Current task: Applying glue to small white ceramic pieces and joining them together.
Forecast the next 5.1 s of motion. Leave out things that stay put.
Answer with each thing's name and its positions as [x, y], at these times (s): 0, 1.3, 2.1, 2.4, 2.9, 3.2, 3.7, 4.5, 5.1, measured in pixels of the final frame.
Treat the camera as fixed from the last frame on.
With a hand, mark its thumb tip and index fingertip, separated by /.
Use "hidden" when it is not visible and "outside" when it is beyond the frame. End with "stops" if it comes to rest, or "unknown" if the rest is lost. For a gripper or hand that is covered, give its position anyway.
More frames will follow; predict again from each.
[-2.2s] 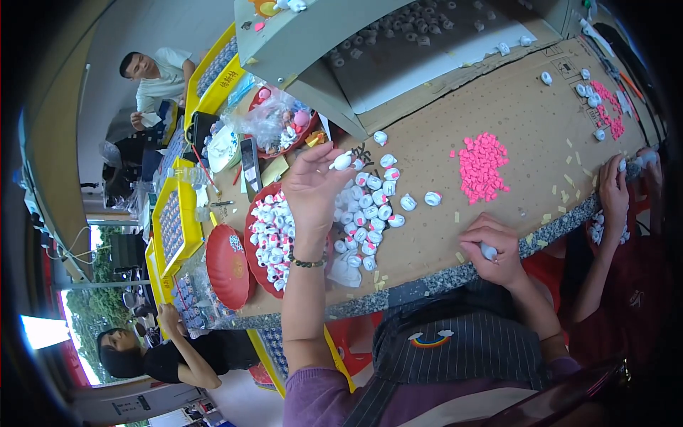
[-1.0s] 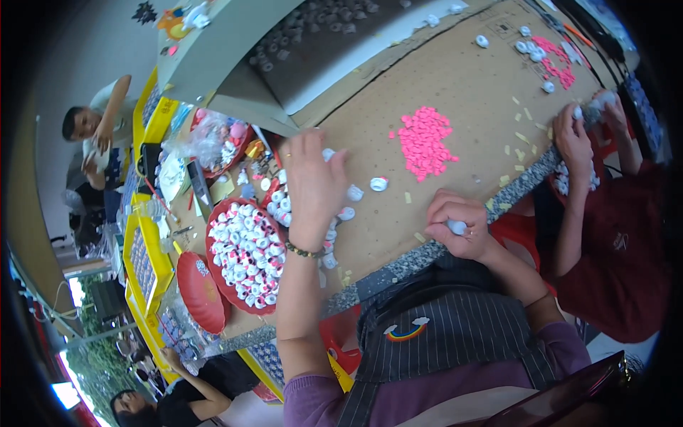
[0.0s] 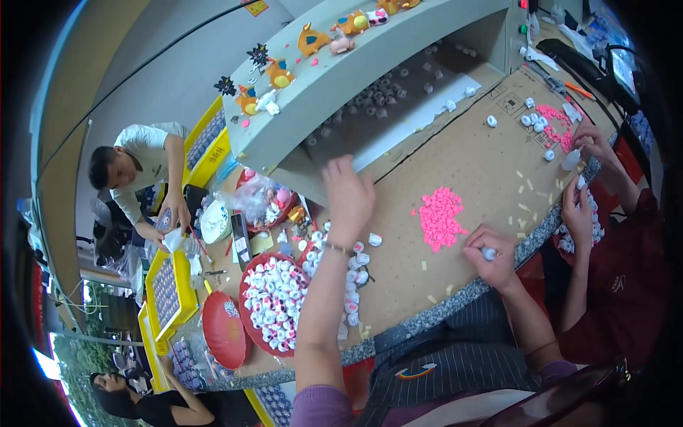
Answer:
translucent glue bottle: [489, 254] [476, 253] [474, 276] [471, 289] [459, 299] [459, 299] [457, 299] [455, 301] [460, 294]
small white ceramic piece: hidden [410, 265] [417, 288] stops
left hand: [371, 176]/[351, 160] [412, 270]/[415, 251] [424, 293]/[417, 275] stops
right hand: [468, 250]/[474, 252] [461, 263]/[463, 241] [466, 288]/[472, 267] [460, 301]/[471, 279] [447, 306]/[457, 289] [448, 306]/[457, 290] [446, 306]/[456, 287] [444, 307]/[452, 292] [451, 301]/[459, 284]

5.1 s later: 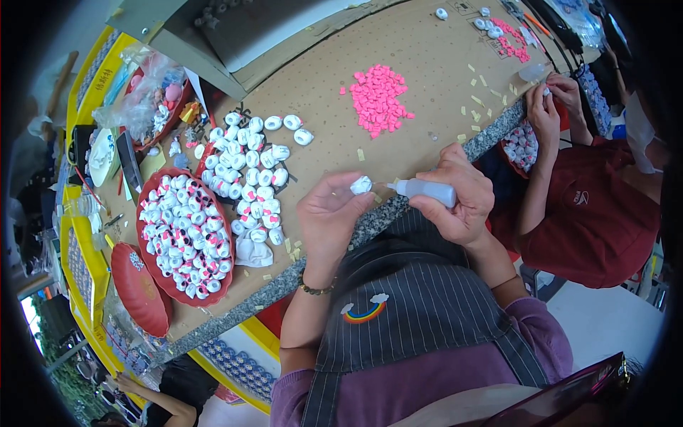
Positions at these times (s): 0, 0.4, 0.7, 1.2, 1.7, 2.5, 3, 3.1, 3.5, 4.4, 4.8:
translucent glue bottle: [426, 191] [457, 158] [431, 133] [419, 175] [418, 171] [419, 186] [419, 189] [416, 192] [413, 194] [415, 208] [440, 137]
small white ceramic piece: [361, 186] [356, 180] [353, 174] [362, 170] [371, 177] [370, 184] [373, 185] [371, 185] [367, 186] [364, 173] [329, 179]
tiny pink piece: hidden hidden hidden [378, 175] [380, 180] [377, 186] [378, 188] [377, 188] [373, 188] [361, 176] [332, 178]
left hand: [369, 196]/[360, 174] [363, 188]/[352, 170] [359, 186]/[348, 165] [368, 181]/[358, 160] [374, 185]/[369, 166] [374, 193]/[374, 173] [375, 196]/[380, 174] [374, 195]/[380, 173] [372, 195]/[376, 174] [351, 179]/[357, 158] [334, 185]/[336, 172]
right hand: [413, 201]/[423, 179] [435, 155]/[439, 144] [419, 120]/[421, 113] [387, 176]/[385, 174] [386, 179]/[383, 175] [384, 184]/[382, 178] [384, 188]/[385, 182] [384, 188]/[385, 183] [386, 189]/[383, 185] [392, 182]/[380, 172] [415, 134]/[411, 116]

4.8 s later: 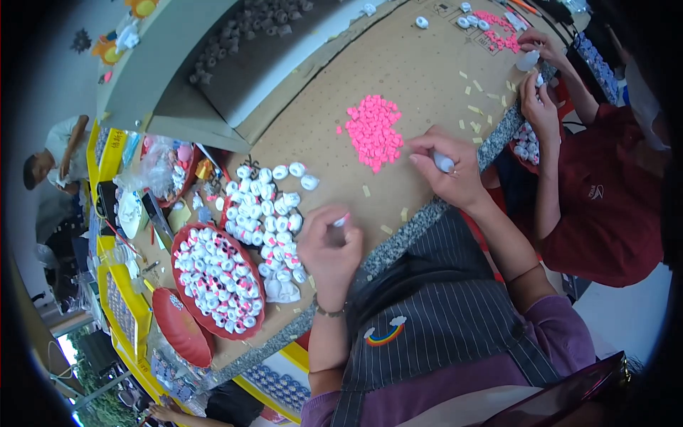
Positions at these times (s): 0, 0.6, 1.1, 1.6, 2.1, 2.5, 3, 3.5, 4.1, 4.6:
translucent glue bottle: [442, 161] [443, 152] [442, 145] [430, 145] [444, 192] [441, 217] [435, 226] [426, 228] stops
small white ceramic piece: [340, 221] [310, 196] stops
small white ceramic piece: hidden hidden [288, 42] [347, 185] [367, 209] [373, 222] [372, 216] stops
left hand: [349, 223]/[349, 210] [312, 83]/[291, 59] [287, 43]/[284, 36] [349, 184]/[349, 171] [370, 217]/[360, 197] [379, 228]/[369, 211] stops
right hand: [417, 163]/[410, 147] [422, 158]/[428, 135] [415, 158]/[420, 133] [417, 158]/[417, 134] [439, 203]/[438, 185] [430, 233]/[437, 206] [422, 244]/[430, 210] [414, 245]/[422, 214] stops

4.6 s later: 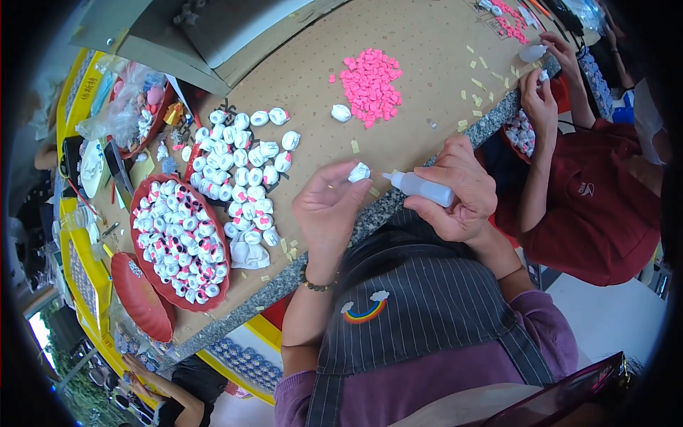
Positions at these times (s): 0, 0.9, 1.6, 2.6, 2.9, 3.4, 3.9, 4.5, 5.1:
translucent glue bottle: [423, 188] [420, 188] [455, 146] [409, 172] [417, 178] [421, 166] [426, 185] [424, 188] [401, 155]
small white ceramic piece: [359, 172] [359, 173] [352, 171] [356, 157] [359, 159] [369, 165] [372, 176] [376, 176] hidden
tiny pink piece: hidden hidden hidden hidden [381, 152] [379, 168] [379, 179] [384, 179] hidden
left hand: [365, 183]/[355, 162] [364, 181]/[355, 160] [360, 179]/[351, 161] [356, 164]/[355, 145] [359, 167]/[358, 146] [372, 176]/[364, 154] [374, 185]/[373, 164] [382, 183]/[381, 163] [314, 165]/[308, 153]
right hand: [405, 204]/[422, 174] [404, 203]/[419, 178] [422, 149]/[429, 132] [388, 154]/[383, 149] [392, 154]/[388, 149] [389, 169]/[387, 162] [389, 176]/[385, 168] [395, 174]/[387, 170] [386, 167]/[382, 147]

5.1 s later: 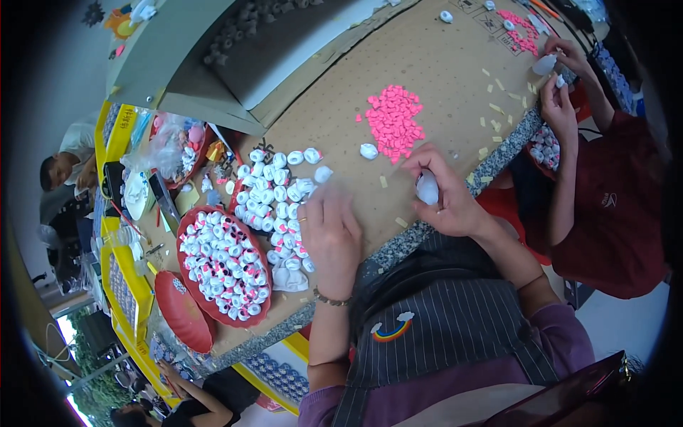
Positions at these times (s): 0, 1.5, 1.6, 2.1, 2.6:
translucent glue bottle: [427, 188] [442, 215] [442, 216] [445, 216] [448, 220]
small white ceramic piece: [368, 151] [389, 202] stops
left hand: [348, 199]/[342, 189] [398, 210]/[387, 191] stops
right hand: [414, 199]/[409, 181] [431, 226]/[440, 200] [430, 227]/[440, 200] [430, 227]/[441, 201] [431, 233]/[443, 203]

